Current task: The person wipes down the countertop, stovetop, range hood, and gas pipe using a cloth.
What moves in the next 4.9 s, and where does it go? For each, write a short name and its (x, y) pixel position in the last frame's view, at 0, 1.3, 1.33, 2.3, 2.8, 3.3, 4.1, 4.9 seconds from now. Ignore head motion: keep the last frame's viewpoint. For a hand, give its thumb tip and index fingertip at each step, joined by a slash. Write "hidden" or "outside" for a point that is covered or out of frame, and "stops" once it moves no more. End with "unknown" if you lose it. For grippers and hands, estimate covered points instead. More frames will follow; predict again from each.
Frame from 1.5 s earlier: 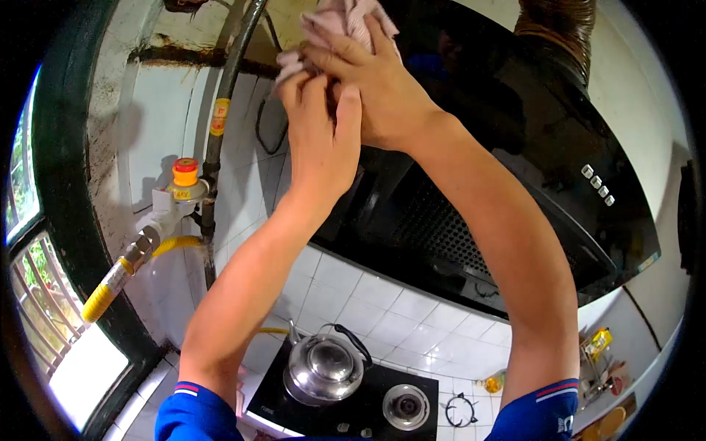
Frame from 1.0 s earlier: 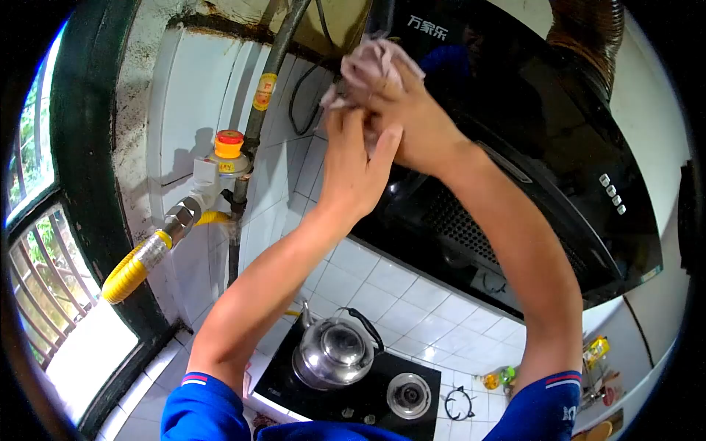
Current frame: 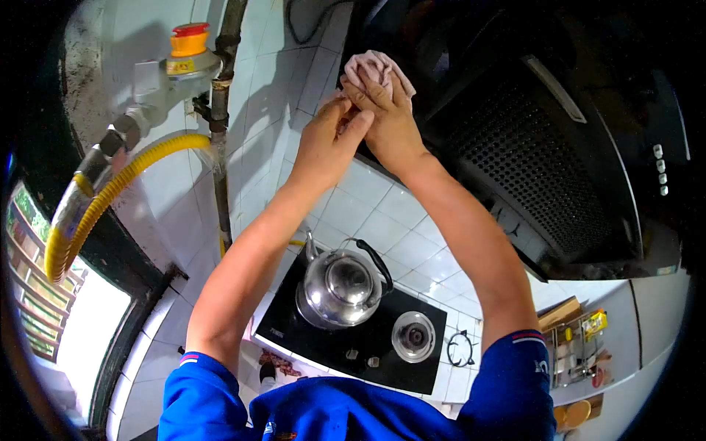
pink cleaning cloth: (375, 75) (431, 145) (436, 150) (551, 268) (466, 194) (444, 182) (545, 281) (438, 210)
left hand: (368, 115)/(359, 120) (432, 197)/(415, 158) (438, 201)/(422, 162) (551, 311)/(561, 275) (476, 249)/(479, 200) (461, 229)/(447, 187) (529, 319)/(542, 296) (440, 252)/(449, 221)
right hand: (356, 124)/(345, 99) (411, 183)/(408, 173) (418, 186)/(415, 177) (546, 281)/(552, 272) (455, 216)/(458, 200) (427, 214)/(427, 201) (531, 289)/(533, 282) (427, 186)/(419, 170)

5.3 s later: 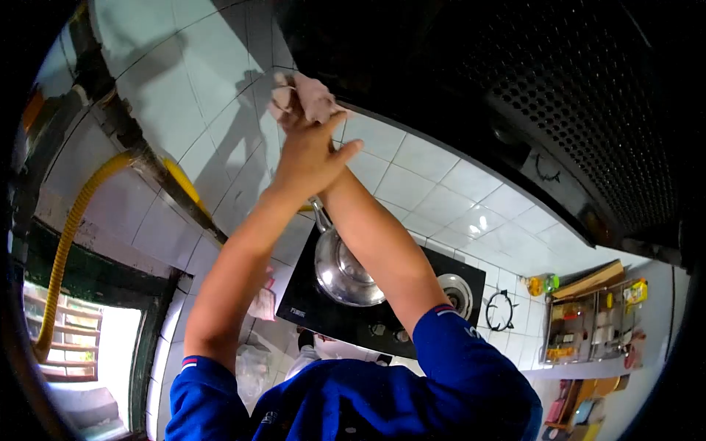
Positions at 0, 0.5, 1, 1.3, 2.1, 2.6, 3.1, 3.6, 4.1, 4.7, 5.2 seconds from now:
pink cleaning cloth: (306, 99) (388, 118) (549, 210) (527, 206) (403, 108) (529, 172) (608, 250) (518, 336) (338, 420) outside (273, 433)
left hand: (355, 147)/(344, 116) (429, 182)/(420, 146) (548, 277)/(557, 250) (527, 241)/(528, 205) (405, 111)/(395, 96) (521, 179)/(517, 160) (603, 259)/(602, 255) (525, 348)/(515, 336) (322, 430)/(329, 413) outside (218, 420)/(220, 413)
right hand: (313, 81)/(294, 69) (403, 99)/(376, 87) (566, 208)/(548, 187) (507, 234)/(526, 220) (413, 164)/(419, 124) (520, 218)/(536, 193) (597, 262)/(609, 255) (524, 332)/(531, 315) (366, 412)/(351, 401) outside/(257, 440) outside

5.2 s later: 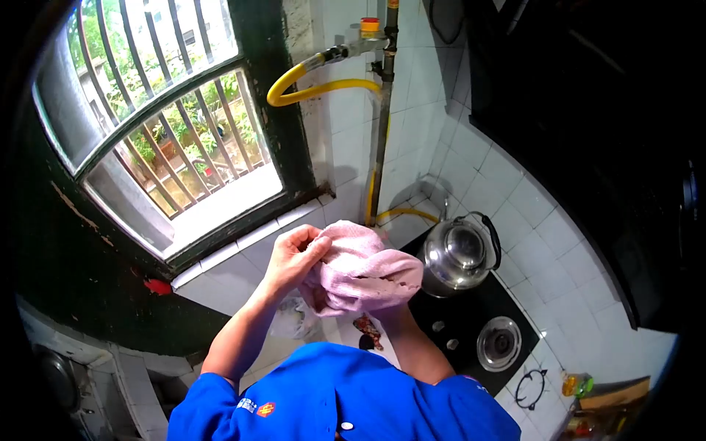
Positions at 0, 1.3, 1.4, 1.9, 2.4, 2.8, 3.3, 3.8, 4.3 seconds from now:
pink cleaning cloth: (359, 270) (340, 237) (352, 220) (378, 202) (357, 210) (301, 205) (261, 241) (301, 245) (364, 234)
left hand: (326, 239)/(326, 242) (330, 170)/(329, 170) (320, 143)/(323, 146) (352, 188)/(349, 162) (284, 236)/(275, 205) (221, 237)/(227, 192) (255, 222)/(257, 200) (252, 231)/(270, 222) (349, 238)/(360, 226)
right hand: (342, 279)/(340, 259) (317, 225)/(311, 192) (319, 219)/(325, 185) (365, 199)/(363, 176) (405, 180)/(385, 172) (384, 163)/(356, 154) (289, 227)/(273, 224) (330, 226)/(310, 217) (355, 241)/(320, 223)

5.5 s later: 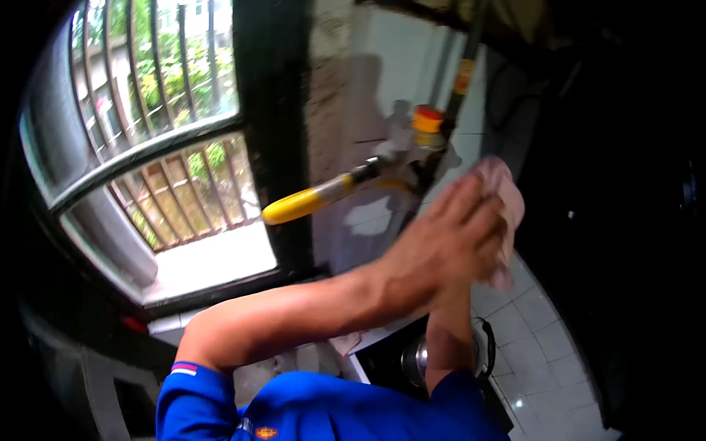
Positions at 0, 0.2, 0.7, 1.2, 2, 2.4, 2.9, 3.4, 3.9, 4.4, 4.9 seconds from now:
pink cleaning cloth: (499, 215) (524, 143) (493, 83) (484, 84) (488, 128) (499, 137) (492, 168) (471, 179) (443, 201) (443, 236) (471, 135)
left hand: (479, 266)/(501, 227) (508, 178)/(523, 136) (467, 124)/(481, 75) (476, 149)/(475, 130) (484, 154)/(494, 134) (492, 152)/(502, 130) (486, 193)/(507, 171) (465, 219)/(481, 195) (432, 241)/(456, 211) (413, 299)/(454, 273) (446, 200)/(496, 153)
right hand: (425, 192)/(436, 180) (447, 114)/(456, 107) (452, 62)/(460, 61) (447, 86)/(456, 67) (442, 118)/(455, 94) (463, 122)/(468, 100) (456, 151)/(456, 127) (435, 184)/(452, 154) (407, 210)/(417, 186) (423, 233)/(449, 222) (421, 147)/(431, 107)

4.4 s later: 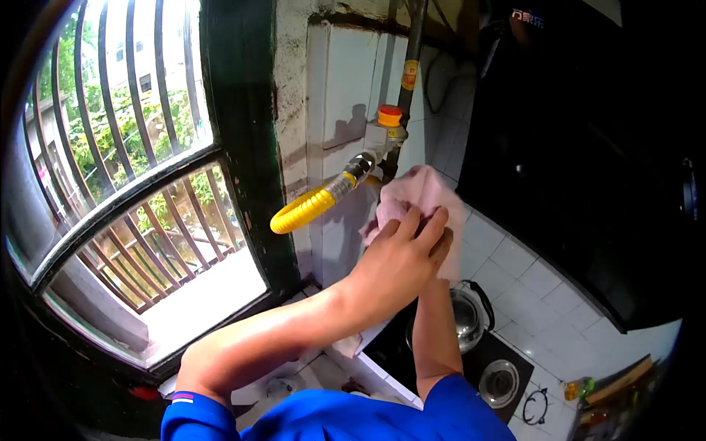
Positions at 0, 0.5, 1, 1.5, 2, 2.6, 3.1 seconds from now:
pink cleaning cloth: (421, 209) (430, 120) (445, 120) (439, 127) (401, 192) (411, 145) (409, 176)
left hand: (418, 264)/(445, 232) (426, 173)/(454, 129) (441, 163)/(473, 129) (437, 172)/(470, 137) (417, 250)/(434, 222) (403, 216)/(432, 172) (387, 252)/(427, 209)
right hand: (399, 215)/(420, 199) (389, 139)/(390, 105) (405, 121)/(390, 96) (391, 138)/(397, 104) (386, 195)/(375, 169) (371, 159)/(379, 118) (370, 208)/(386, 141)

